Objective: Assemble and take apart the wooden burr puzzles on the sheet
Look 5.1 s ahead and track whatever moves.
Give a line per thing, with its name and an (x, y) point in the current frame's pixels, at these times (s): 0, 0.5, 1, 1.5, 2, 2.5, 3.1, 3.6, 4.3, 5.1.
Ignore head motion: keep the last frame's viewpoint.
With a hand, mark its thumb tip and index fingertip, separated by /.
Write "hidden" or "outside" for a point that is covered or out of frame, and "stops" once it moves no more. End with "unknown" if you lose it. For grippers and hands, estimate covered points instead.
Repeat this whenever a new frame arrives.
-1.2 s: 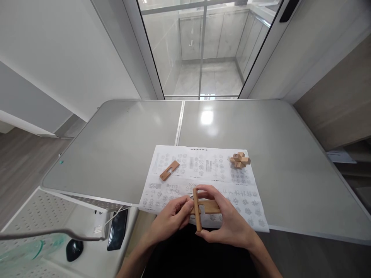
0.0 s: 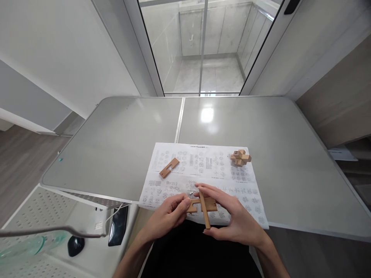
brown wooden cross puzzle: (201, 205) (200, 203) (200, 209) (194, 208) (167, 190) (156, 166) (161, 163) (166, 163) (166, 163) (185, 132)
slotted brown wooden piece: (205, 209) (203, 209) (197, 215) (191, 213) (166, 192) (156, 165) (161, 163) (165, 162) (165, 162) (185, 133)
slotted brown wooden piece: (169, 168) (169, 168) (169, 168) (169, 168) (169, 168) (179, 159) (192, 148) (205, 142) (199, 138) (216, 133)
left hand: (192, 198)/(184, 213) (192, 196)/(184, 212) (195, 206)/(191, 219) (189, 204)/(190, 214) (161, 190)/(166, 200) (155, 172)/(161, 176) (161, 167)/(166, 170) (165, 167)/(171, 170) (165, 168)/(170, 170) (187, 135)/(185, 140)
right hand: (205, 230)/(198, 187) (202, 229)/(198, 187) (198, 239)/(191, 194) (191, 238)/(185, 193) (181, 187)/(174, 171) (172, 172)/(171, 170) (191, 150)/(194, 150) (201, 143)/(202, 145) (200, 143)/(196, 142) (214, 132)/(209, 133)

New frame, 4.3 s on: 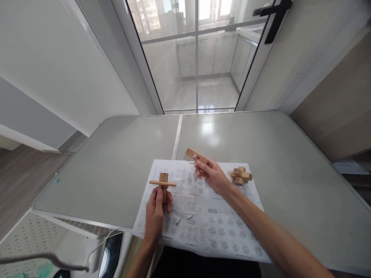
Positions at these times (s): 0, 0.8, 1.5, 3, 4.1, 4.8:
brown wooden cross puzzle: (163, 184) (184, 150) (194, 153) (191, 154) (194, 152) (194, 153)
slotted brown wooden piece: (163, 183) (184, 151) hidden hidden hidden hidden
slotted brown wooden piece: (197, 157) (214, 151) (201, 155) (191, 155) (194, 151) (194, 152)
left hand: (163, 189)/(169, 191) (184, 154)/(184, 158) (193, 156)/(193, 163) (191, 157)/(190, 166) (191, 156)/(192, 160) (187, 153)/(189, 159)
right hand: (198, 162)/(194, 161) (212, 150)/(207, 150) (204, 155)/(198, 156) (200, 156)/(199, 160) (202, 157)/(202, 161) (198, 159)/(201, 166)

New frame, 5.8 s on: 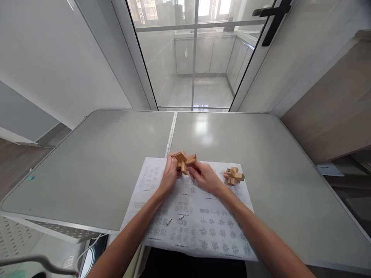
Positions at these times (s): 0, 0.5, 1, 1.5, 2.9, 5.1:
brown wooden cross puzzle: (183, 161) (195, 152) (222, 152) (226, 147) stops
pale wooden burr puzzle: (234, 176) (234, 176) (234, 176) (234, 176) (234, 176) (231, 153)
left hand: (179, 154)/(180, 159) (170, 150)/(181, 154) (175, 151)/(181, 154) (184, 155)/(184, 157) (188, 153)/(188, 156) (219, 156)/(222, 151)
right hand: (189, 168)/(191, 173) (190, 160)/(187, 164) (211, 150)/(210, 155) (181, 172)/(182, 177) (184, 166)/(186, 171) (201, 148)/(200, 157)

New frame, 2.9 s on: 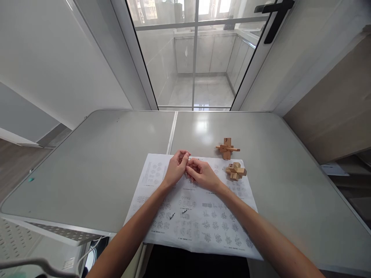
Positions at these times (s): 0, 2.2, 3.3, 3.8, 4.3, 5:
pale wooden burr puzzle: (235, 171) (234, 154) (190, 150) (188, 149) (192, 151) (197, 155)
left hand: (190, 153)/(190, 157) (222, 156)/(225, 151) (191, 151)/(190, 145) (180, 143)/(195, 150) (183, 146)/(200, 150) (189, 152)/(201, 150)
right hand: (186, 167)/(188, 172) (202, 148)/(202, 158) (194, 156)/(191, 157) (195, 155)/(191, 165) (196, 154)/(192, 165) (202, 151)/(196, 157)

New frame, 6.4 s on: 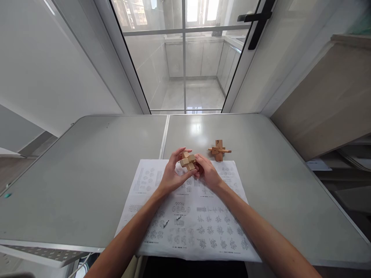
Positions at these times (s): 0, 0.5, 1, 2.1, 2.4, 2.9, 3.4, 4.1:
left hand: (197, 171)/(188, 150) (198, 171)/(189, 153) (198, 171)/(188, 154) (185, 165)/(178, 155) (180, 161)/(180, 152) (194, 167)/(186, 154) stops
right hand: (195, 155)/(197, 166) (196, 155)/(198, 166) (195, 154)/(196, 167) (198, 152)/(202, 163) (198, 151)/(200, 164) (196, 154)/(191, 160) (195, 156)/(188, 158) (195, 156)/(191, 154)

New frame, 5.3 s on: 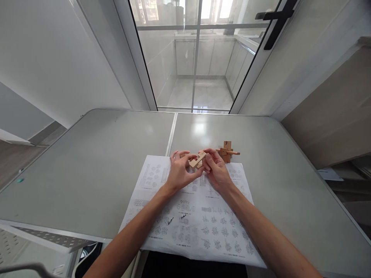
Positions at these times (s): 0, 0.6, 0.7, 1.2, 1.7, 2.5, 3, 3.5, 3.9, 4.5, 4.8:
brown wooden cross puzzle: (227, 152) (227, 152) (227, 152) (227, 152) (227, 152) (227, 152) (223, 148) (204, 151) (196, 158) (189, 154) (193, 158)
pale wooden burr puzzle: (197, 161) (193, 162) (193, 163) (194, 164) (194, 165) (184, 162) (171, 153) (166, 153) stops
left hand: (203, 168)/(198, 160) (195, 165)/(193, 153) (194, 165)/(193, 153) (200, 172)/(199, 155) (200, 169)/(199, 156) (195, 165)/(186, 153) (182, 155)/(172, 147) (181, 152)/(177, 142) (198, 166)/(193, 148) (197, 164)/(187, 144) (203, 172)/(193, 147)
right hand: (206, 154)/(204, 153) (205, 153)/(202, 153) (204, 153)/(201, 153) (198, 158)/(197, 155) (201, 156)/(197, 156) (222, 144)/(208, 147) (217, 146)/(209, 147) (196, 157)/(191, 162) (192, 163)/(187, 170) (201, 155)/(197, 159) (204, 152)/(205, 166)

